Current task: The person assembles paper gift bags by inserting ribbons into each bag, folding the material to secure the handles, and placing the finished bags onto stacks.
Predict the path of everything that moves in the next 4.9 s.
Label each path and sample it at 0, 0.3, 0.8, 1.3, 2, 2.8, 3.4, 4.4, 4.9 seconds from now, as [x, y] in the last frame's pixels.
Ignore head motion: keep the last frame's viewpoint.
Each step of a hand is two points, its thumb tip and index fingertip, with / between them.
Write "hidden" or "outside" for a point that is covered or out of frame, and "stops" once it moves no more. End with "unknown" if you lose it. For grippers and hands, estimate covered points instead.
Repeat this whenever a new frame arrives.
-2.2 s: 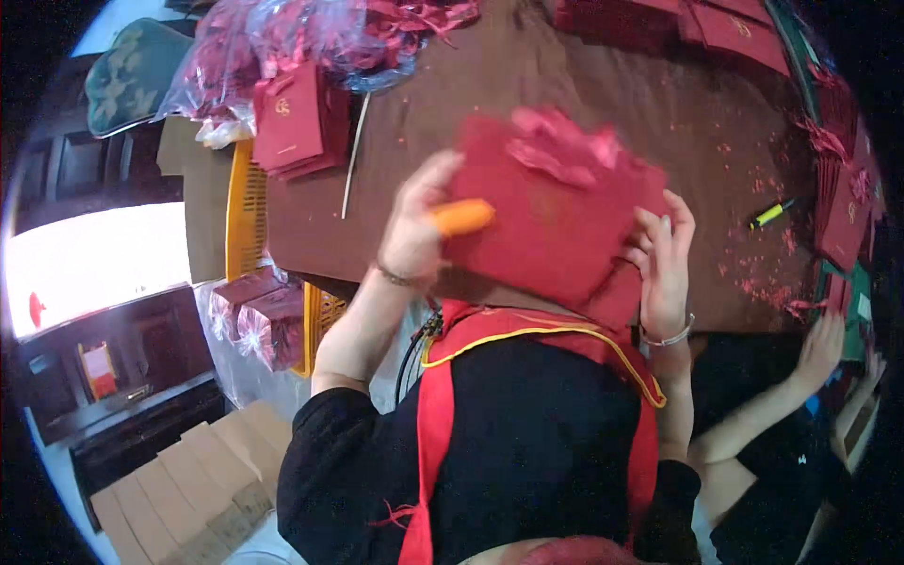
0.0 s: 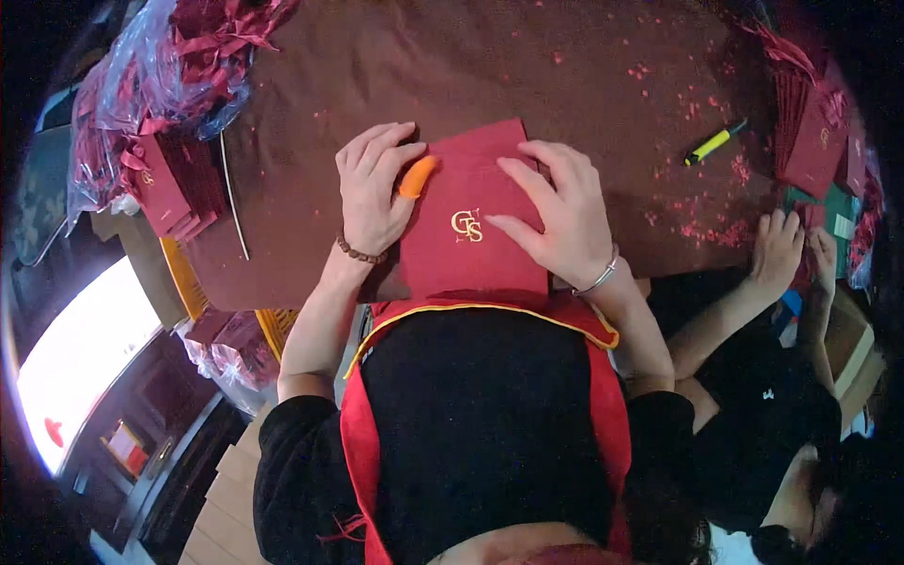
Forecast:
red gift bag with gold logo: [473, 226] [466, 212] [473, 217] [484, 218] [484, 243] [516, 261] [498, 272] [496, 279] [503, 281]
small stack of flat red bags: [477, 148] [459, 141] [460, 161] stops
pink satin ribbon: hidden hidden hidden hidden [337, 67] [342, 163] [351, 240] [350, 236] [359, 238]
left hand: [427, 167]/[419, 143] [418, 172]/[411, 148] [436, 167]/[421, 147] [280, 0]/outside [300, 141]/[300, 120] [361, 35]/[357, 25] [447, 248]/[453, 232] [452, 235]/[448, 230] [461, 238]/[460, 228]
right hand: [502, 215]/[513, 162] [496, 212]/[502, 146] [465, 207]/[484, 168] [453, 214]/[454, 150] [453, 245]/[448, 187] [511, 224]/[511, 181] [498, 228]/[494, 192] [485, 237]/[479, 200] [498, 238]/[494, 201]

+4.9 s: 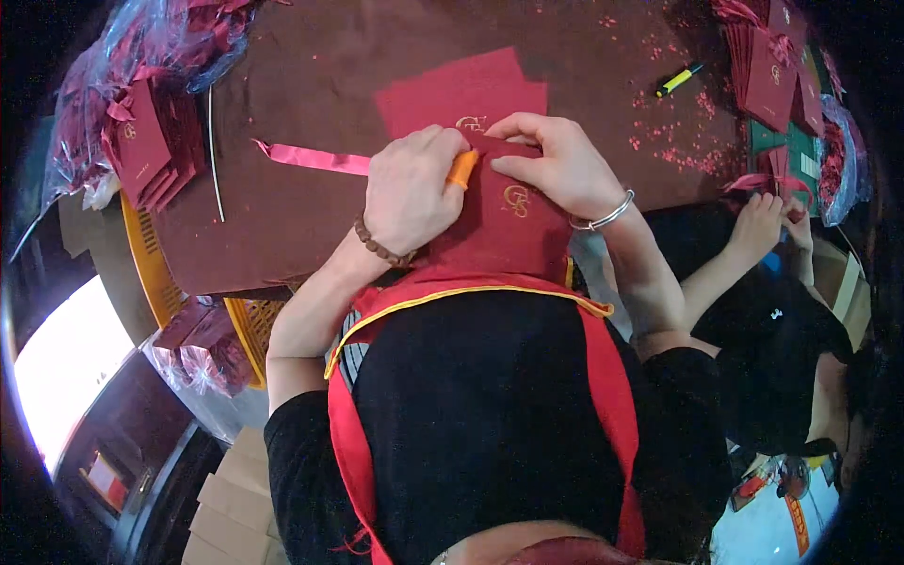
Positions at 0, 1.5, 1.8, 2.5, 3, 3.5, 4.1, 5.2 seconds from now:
red gift bag with gold logo: [504, 210] [500, 217] [497, 214] [504, 217] [510, 225] [510, 226] [504, 230] [478, 224]
pink satin ribbon: [356, 165] [363, 163] [371, 161] [356, 166] [361, 167] [354, 164] [342, 165] [421, 213]
left hand: [462, 162]/[460, 152] [468, 173]/[465, 167] [468, 182]/[470, 171] [461, 172]/[458, 165] [465, 179]/[461, 175] [466, 181]/[462, 169] [467, 170]/[464, 140] [452, 169]/[445, 168]
right hand: [498, 163]/[490, 134] [495, 168]/[489, 140] [502, 165]/[488, 145] [497, 171]/[481, 147] [493, 171]/[478, 146] [489, 174]/[479, 148] [492, 178]/[492, 141] [481, 204]/[476, 180]

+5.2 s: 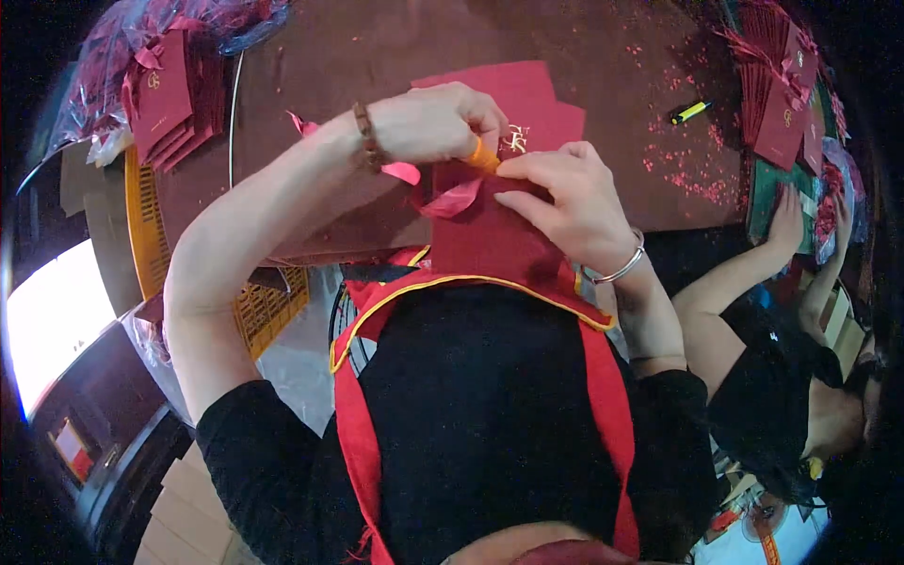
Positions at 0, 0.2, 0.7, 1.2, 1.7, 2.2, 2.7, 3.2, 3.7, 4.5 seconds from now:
red gift bag with gold logo: [501, 219] [498, 218] [499, 217] [487, 208] [491, 184] [482, 182] [486, 185] [478, 199] stops
pink satin ribbon: [441, 203] [432, 194] [462, 172] [452, 160] [402, 164] [407, 129] [401, 138] [394, 143] [382, 157] [394, 156]
left hand: [480, 162]/[472, 161] [486, 99]/[489, 103] [460, 160]/[459, 149] [445, 149]/[455, 120] [326, 242]/[329, 185] [309, 146]/[316, 123] [319, 194]/[324, 169] [469, 181]/[479, 163] [490, 179]/[489, 168] [498, 177]/[493, 166]
right hand: [507, 198]/[504, 174] [503, 202]/[496, 179] [523, 188]/[529, 161] [542, 186]/[543, 171] [542, 156]/[544, 142] [538, 155]/[536, 139] [542, 155]/[543, 141] [532, 170]/[530, 152] [526, 181]/[522, 157] [529, 181]/[525, 152]

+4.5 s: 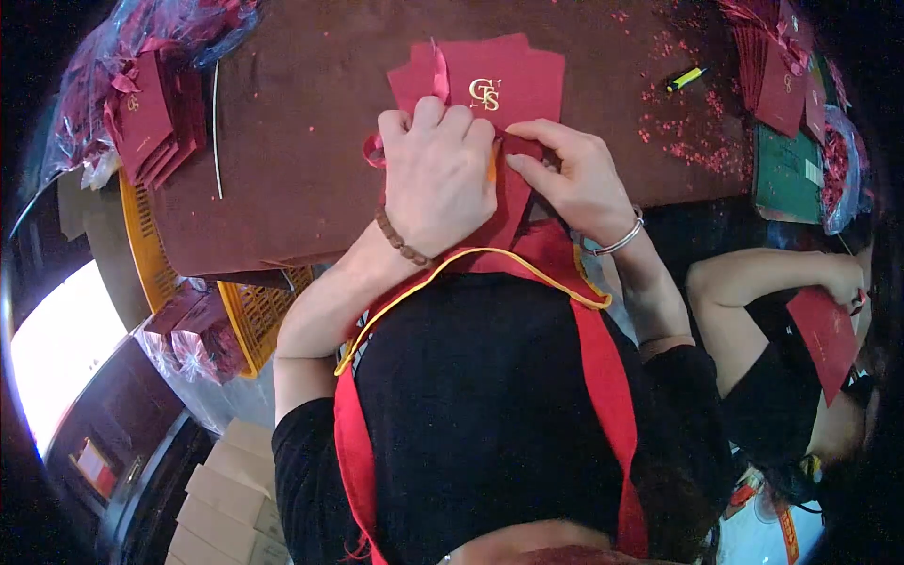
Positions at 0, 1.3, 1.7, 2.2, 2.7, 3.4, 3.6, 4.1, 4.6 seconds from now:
red gift bag with gold logo: [466, 191] [473, 201] [466, 203] [460, 204] [450, 203] [486, 180] [500, 145] [485, 148] [482, 153]
pink satin ribbon: [373, 150] [435, 84] [462, 192] [459, 175] [446, 200] [525, 6] [512, 27] [504, 46] [501, 48]
left hand: [483, 160]/[477, 150] [494, 165]/[492, 137] [472, 144]/[469, 139] [483, 113]/[476, 120] [464, 42]/[463, 51] [483, 85]/[493, 58] [438, 74]/[433, 38] [356, 19]/[364, 2] [329, 19]/[328, 15]
right hand: [516, 162]/[511, 131] [525, 173]/[510, 139] [516, 174]/[509, 154] [511, 176]/[510, 153] [507, 180]/[504, 157] [530, 97]/[532, 58] [655, 97]/[632, 95] [523, 126]/[531, 81] [515, 134]/[522, 91]

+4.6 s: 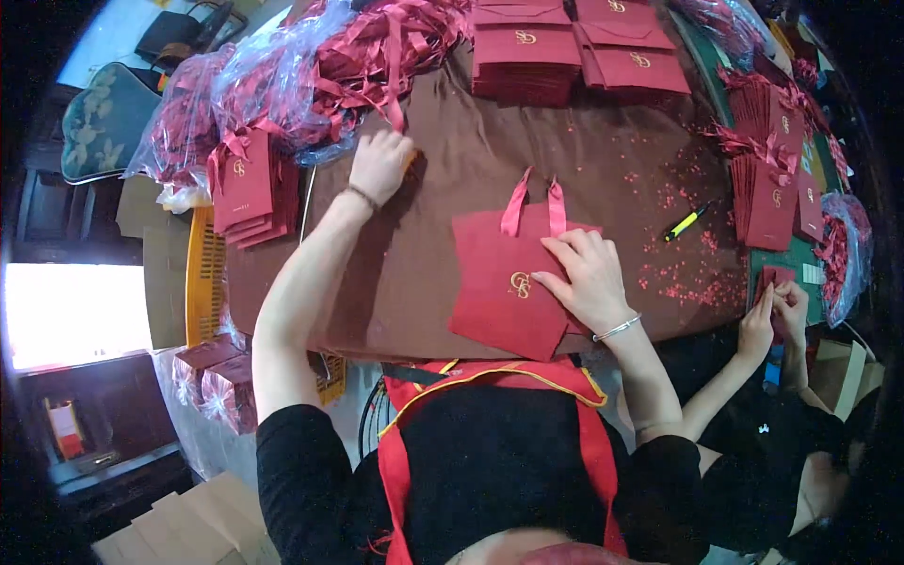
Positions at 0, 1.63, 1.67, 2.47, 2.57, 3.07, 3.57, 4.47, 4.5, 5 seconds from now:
red gift bag with gold logo: [514, 294] [515, 319] [515, 319] [518, 326] [518, 327] [516, 330] [517, 332] [515, 334] [513, 335] [508, 337]
pink satin ribbon: [537, 209] [520, 227] [520, 227] [520, 233] [520, 234] [516, 235] [515, 237] [536, 242] stops
pink satin ribbon: [394, 96] [392, 284] [392, 284] [399, 288] [399, 290] [398, 293] [406, 296] [410, 257] [409, 257] [440, 299]
left hand: [410, 155]/[409, 151] [485, 282]/[491, 272] [486, 282]/[491, 273] [494, 292]/[496, 285] [496, 289]/[499, 280] [493, 300]/[495, 294] [497, 300]/[497, 291] [496, 271]/[501, 266] [497, 274]/[499, 267] [479, 288]/[489, 294]
right hand: [541, 280]/[549, 245] [513, 283]/[513, 257] [514, 283]/[512, 257] [518, 293]/[511, 271] [518, 293]/[511, 271] [516, 294]/[510, 274] [517, 292]/[512, 271] [512, 303]/[516, 279] [510, 304]/[514, 281] [500, 318]/[504, 302]

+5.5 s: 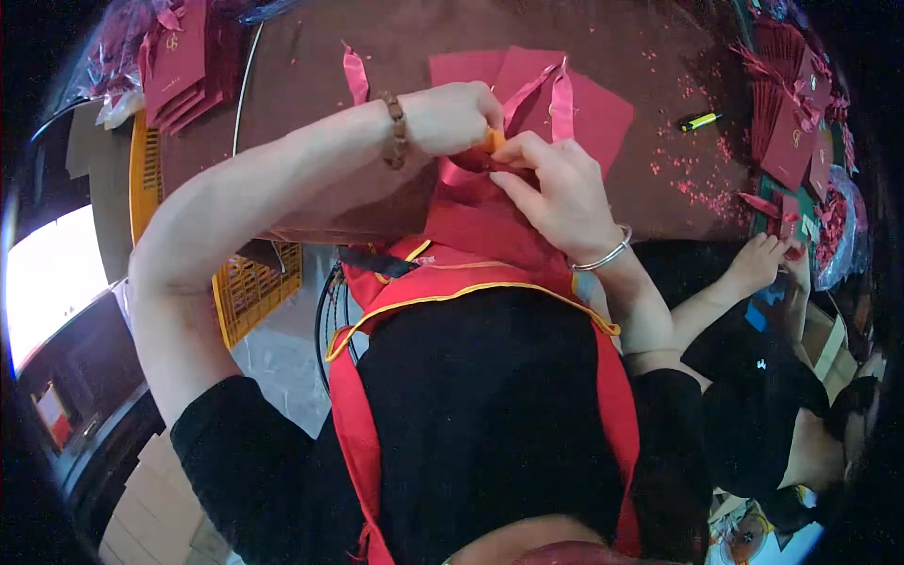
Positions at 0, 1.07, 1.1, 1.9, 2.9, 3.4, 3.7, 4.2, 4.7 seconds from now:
red gift bag with gold logo: [501, 212] [501, 205] [501, 205] [501, 205] [504, 219] [490, 188] [485, 176] [485, 204] [492, 209]
pink satin ribbon: [548, 99] [535, 91] [535, 91] [531, 92] [570, 142] [556, 104] [563, 103] [550, 111] [557, 117]
pink satin ribbon: [449, 169] [439, 175] [440, 176] [439, 180] [477, 136] [465, 129] [380, 129] [394, 157] [404, 156]
left hand: [488, 151]/[483, 148] [432, 90]/[414, 83] [430, 86]/[414, 78] [429, 75]/[414, 70] [465, 151]/[479, 122] [445, 118]/[474, 94] [465, 157]/[491, 135] [496, 171]/[514, 158] [509, 181]/[517, 171]
right hand: [499, 178]/[505, 160] [502, 160]/[507, 140] [502, 160]/[506, 140] [499, 162]/[504, 141] [549, 221]/[563, 199] [539, 170]/[546, 161] [542, 154]/[547, 143] [532, 181]/[535, 165] [536, 183]/[533, 173]

